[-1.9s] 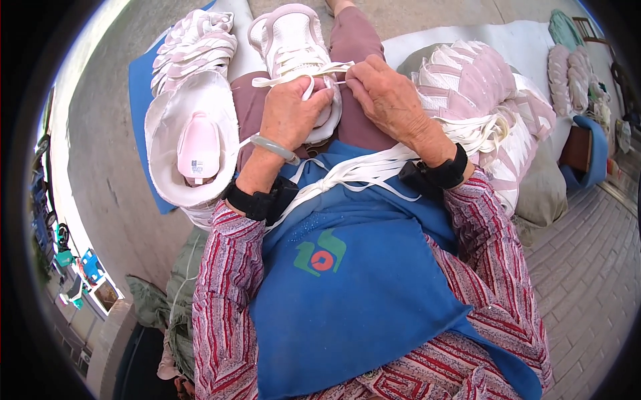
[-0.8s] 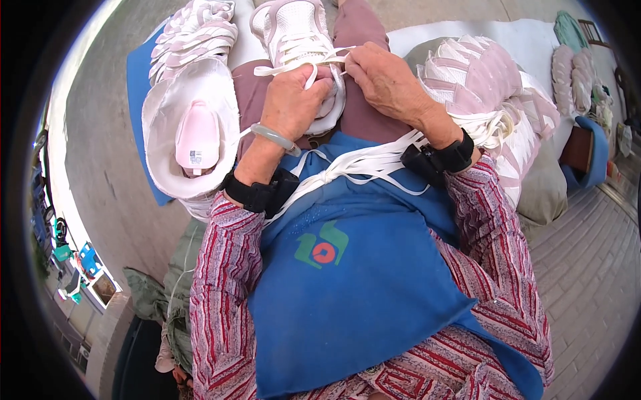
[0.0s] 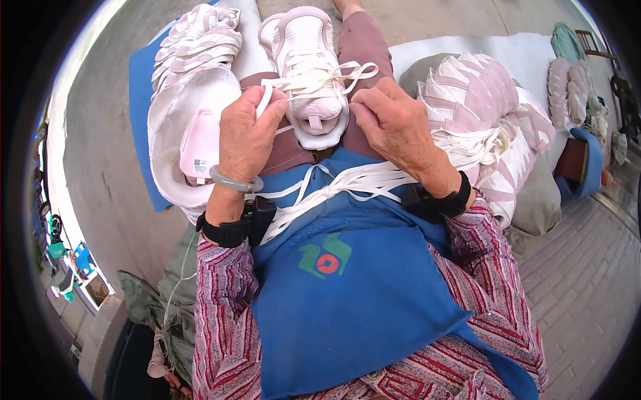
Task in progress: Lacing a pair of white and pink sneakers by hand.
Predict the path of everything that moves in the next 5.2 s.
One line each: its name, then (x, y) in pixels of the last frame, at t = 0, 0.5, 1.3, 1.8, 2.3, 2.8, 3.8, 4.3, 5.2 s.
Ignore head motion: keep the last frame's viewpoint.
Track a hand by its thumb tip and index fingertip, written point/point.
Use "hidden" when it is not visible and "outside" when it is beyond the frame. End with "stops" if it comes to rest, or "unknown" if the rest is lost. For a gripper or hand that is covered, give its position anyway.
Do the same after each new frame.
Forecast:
white and pink sneaker upper: (311, 76) (305, 75) (312, 73) (307, 71) (302, 70) (305, 67) (307, 74) (310, 68) (324, 77)
white shoelace: (319, 78) (297, 84) (289, 80) (294, 82) (291, 81) (292, 77) (297, 80) (289, 86) (289, 86)
left hand: (291, 104)/(288, 104) (265, 98)/(274, 105) (275, 107)/(280, 102) (280, 100)/(278, 97) (277, 93)/(271, 87) (287, 85)/(275, 84) (281, 83)/(272, 70) (338, 146)/(332, 127) (330, 130)/(324, 137)
right hand: (356, 104)/(356, 95) (315, 109)/(320, 101) (327, 47)/(331, 51) (307, 101)/(308, 98) (304, 100)/(305, 95) (314, 102)/(313, 95) (342, 80)/(347, 79) (331, 34)/(342, 22) (362, 37)/(345, 45)

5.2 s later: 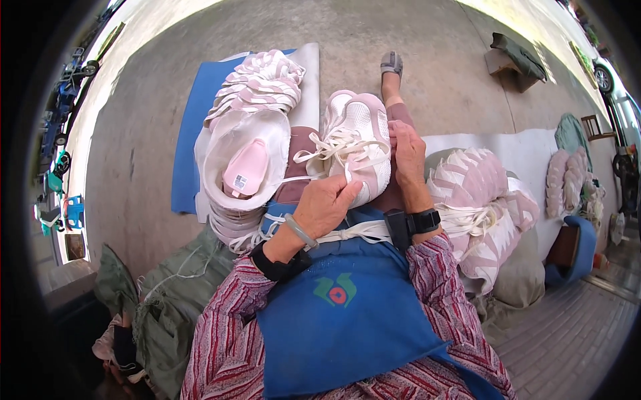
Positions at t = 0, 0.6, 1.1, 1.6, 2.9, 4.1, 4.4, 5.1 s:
bundle of white shoelaces: (361, 231) (361, 231) (361, 231) (361, 231) (361, 231) (361, 231) (361, 231) (376, 230)
left hand: (358, 186)/(351, 193) (366, 203)/(362, 193) (367, 207)/(361, 194) (368, 207)/(356, 197) (317, 150)/(315, 141) (328, 177)/(332, 140) (334, 197)/(355, 153) (337, 200)/(341, 194)
right hand: (394, 125)/(381, 128) (349, 161)/(347, 145) (351, 157)/(348, 149) (361, 141)/(358, 133) (361, 147)/(367, 142) (363, 162)/(370, 155) (360, 165)/(368, 157) (422, 213)/(424, 208)

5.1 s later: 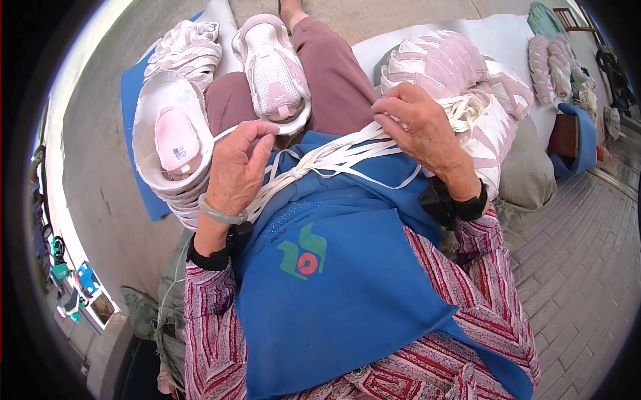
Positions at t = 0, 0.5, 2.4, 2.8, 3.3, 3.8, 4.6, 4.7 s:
white shoelace: hidden hidden (319, 139) (485, 113) (261, 93) (120, 171) (175, 198) (169, 193)
bundle of white shoelaces: (335, 155) (311, 158) (319, 166) (322, 174) (282, 194) (248, 182) (308, 195) (308, 195)
left hand: (270, 140)/(273, 130) (293, 178)/(291, 161) (294, 175)/(293, 174) (297, 203)/(292, 188) (255, 165)/(264, 126) (52, 241)/(62, 246) (72, 300)/(72, 295) (75, 280)/(75, 269)
right hand: (382, 118)/(382, 112) (338, 156)/(331, 145) (354, 116)/(345, 111) (598, 56)/(596, 46) unknown

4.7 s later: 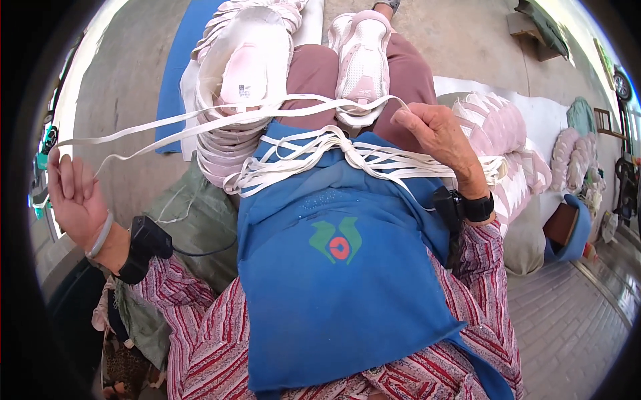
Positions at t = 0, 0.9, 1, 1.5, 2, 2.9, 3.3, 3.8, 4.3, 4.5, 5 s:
white shoelace: (230, 121) (253, 10) (280, 3) (303, 50) (337, 66) (338, 117) (351, 126) (354, 129) (363, 131) (360, 135) (365, 135)
left hand: (57, 166)/(64, 153) (217, 43)/(300, 42) (219, 19)/(311, 10) (58, 162)/(60, 156) (162, 77)/(197, 65) (234, 144)/(233, 148) (300, 65)/(292, 59) (304, 60)/(297, 54) (323, 60)/(325, 52) (345, 69)/(340, 52) (328, 63)/(328, 60)
right hand: (397, 117)/(396, 122) (313, 141)/(316, 98) (287, 151)/(282, 112) (508, 53)/(493, 45) (457, 97)/(456, 91) (437, 113)/(438, 115) (415, 121)/(420, 121) (426, 97)/(427, 95) (393, 85)/(402, 84) (376, 91)/(392, 90) (389, 91)/(392, 92)

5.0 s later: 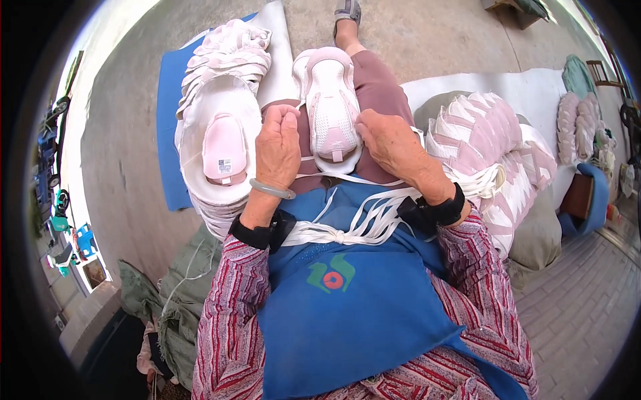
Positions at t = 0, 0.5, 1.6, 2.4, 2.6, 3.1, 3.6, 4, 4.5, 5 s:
white shoelace: (346, 178) (342, 178) (340, 177) (337, 175) (336, 176) (338, 176) (335, 176) stops
left hand: (293, 117)/(293, 113) (325, 119)/(314, 117) (327, 103)/(323, 95) (327, 103)/(322, 96) (326, 103)/(322, 98) (324, 102)/(319, 97) (323, 99)/(319, 96) (316, 104)/(312, 98) (320, 102)/(315, 98) (320, 97)/(318, 90)
right hand: (360, 127)/(365, 125) (358, 95)/(354, 87) (347, 95)/(347, 91) (345, 96)/(346, 95) (344, 99)/(346, 96) (342, 94)/(342, 92) (338, 96)/(339, 94) (330, 100)/(323, 92) (339, 98)/(336, 91) (342, 95)/(340, 86)

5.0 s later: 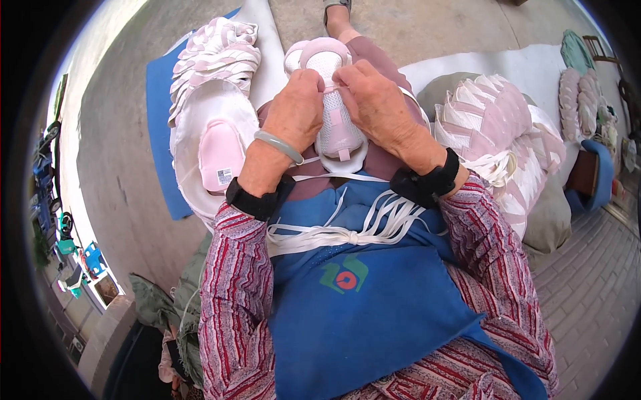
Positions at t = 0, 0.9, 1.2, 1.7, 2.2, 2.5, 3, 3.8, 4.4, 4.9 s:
white and pink sneaker upper: (335, 105) (338, 105) (334, 94) (334, 94) (334, 94) (334, 94) (334, 94) (334, 94) (319, 101) (328, 108)
white shoelace: (340, 176) (335, 176) (325, 176) (288, 174) (296, 182) (284, 186) (301, 177) (323, 161) (191, 210) (123, 305)
left hand: (319, 92)/(317, 84) (317, 97)/(314, 91) (290, 112)/(288, 113) (262, 169)/(275, 156) (288, 225)/(302, 220) (278, 215)/(283, 207) (282, 158)/(289, 144) (330, 172)/(334, 171) unknown
right hand: (344, 88)/(340, 79) (352, 89)/(347, 78) (318, 102)/(312, 94) (306, 149)/(295, 166) (305, 150)/(284, 159) (299, 162)/(287, 172) (310, 159)/(301, 144) (329, 154)/(326, 151) (354, 126)/(350, 119) (351, 120)/(354, 112)

